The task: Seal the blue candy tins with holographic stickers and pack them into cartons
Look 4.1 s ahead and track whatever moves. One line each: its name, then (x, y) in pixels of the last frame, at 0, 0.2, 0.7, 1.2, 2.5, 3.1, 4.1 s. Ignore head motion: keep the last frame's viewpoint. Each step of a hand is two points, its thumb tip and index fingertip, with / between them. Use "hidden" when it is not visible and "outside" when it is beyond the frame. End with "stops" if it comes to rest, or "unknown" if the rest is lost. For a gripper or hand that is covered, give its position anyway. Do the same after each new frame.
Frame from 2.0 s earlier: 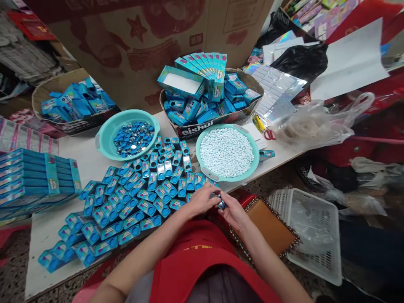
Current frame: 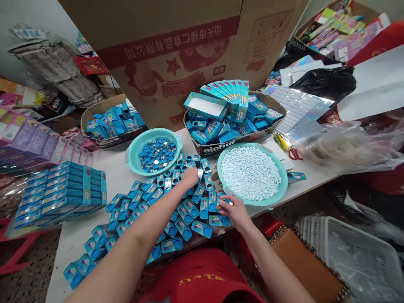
handful of round blue caps: (227, 202) (224, 189) (209, 200) (220, 206) hidden hidden hidden
left hand: (196, 178)/(197, 174) (199, 178)/(200, 173) (212, 202)/(212, 199) (207, 187)/(208, 186) (199, 186)/(198, 186) (194, 177)/(192, 176) (223, 178)/(228, 177)
right hand: (216, 199)/(222, 198) (214, 188)/(220, 187) (206, 189)/(205, 195) (222, 200)/(221, 201) (207, 169)/(208, 161) (207, 163)/(208, 158) (222, 168)/(221, 167)

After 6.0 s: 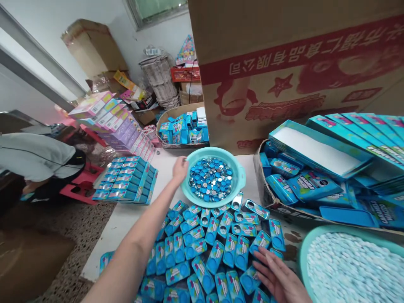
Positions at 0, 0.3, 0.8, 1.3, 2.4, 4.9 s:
handful of round blue caps: hidden (204, 176) (240, 234) (248, 260) (266, 290) (267, 255)
left hand: (187, 161)/(185, 158) (213, 173)/(208, 170) (242, 226)/(240, 228) (238, 241)/(242, 243) (215, 222)/(216, 216) unknown
right hand: (267, 251)/(258, 247) (257, 248)/(250, 242) (244, 216)/(233, 218) (252, 241)/(246, 237) (259, 264)/(254, 264) (266, 239)/(260, 238)

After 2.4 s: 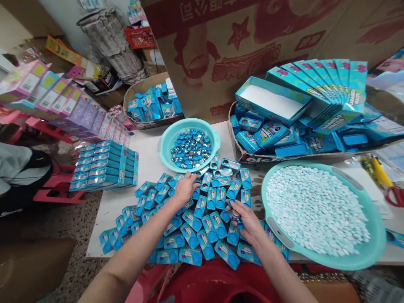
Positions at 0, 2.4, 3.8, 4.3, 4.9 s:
handful of round blue caps: (235, 215) (236, 193) (243, 205) (252, 200) (250, 198)
right hand: (230, 201)/(228, 203) (234, 182)/(232, 184) (239, 190)/(235, 192) (247, 188)/(243, 190) (251, 185)/(244, 184)

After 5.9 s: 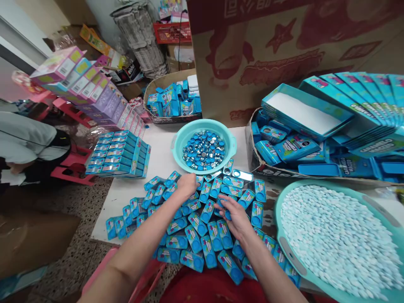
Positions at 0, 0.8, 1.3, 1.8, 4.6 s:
left hand: (197, 184)/(196, 182) (199, 184)/(195, 185) (192, 172)/(190, 174) unknown
right hand: (218, 200)/(219, 196) (211, 177)/(214, 176) (208, 179)/(214, 176) (209, 178)/(214, 173) outside

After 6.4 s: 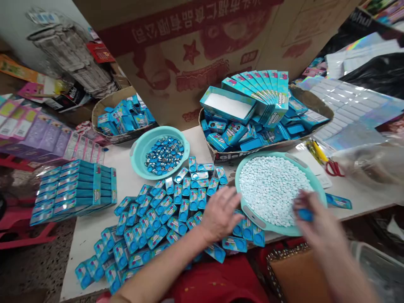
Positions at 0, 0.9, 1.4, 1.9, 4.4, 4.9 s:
teal display carton with white interior: (228, 104) (228, 104) (231, 131) (234, 165) (168, 234) (168, 234)
teal display carton with white interior: hidden hidden hidden (239, 157) (197, 171) (197, 171)
left hand: (239, 216)/(238, 194) (189, 171)/(191, 167) unknown

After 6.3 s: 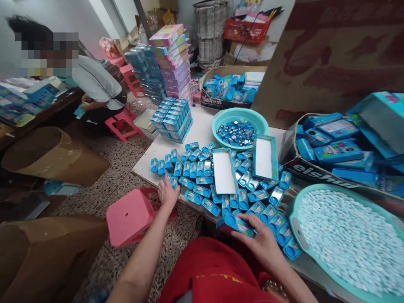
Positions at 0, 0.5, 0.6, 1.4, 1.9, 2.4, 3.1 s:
stack of blue candy tins: (236, 225) (221, 152) (219, 152) (223, 154) (228, 158) (224, 154) (223, 153)
stack of blue candy tins: (171, 180) (171, 179) (171, 180) (188, 178) (228, 166) stops
left hand: (177, 185)/(166, 174) (177, 183)/(164, 173) (177, 183)/(164, 173) (190, 185)/(178, 161) (225, 170)/(229, 149) (221, 169)/(234, 156) (171, 167)/(156, 155)
right hand: (233, 228)/(234, 216) (220, 156)/(219, 149) (218, 155)/(217, 147) (226, 159)/(223, 153) (232, 161)/(226, 150) (229, 177)/(224, 155) (227, 174)/(227, 154)

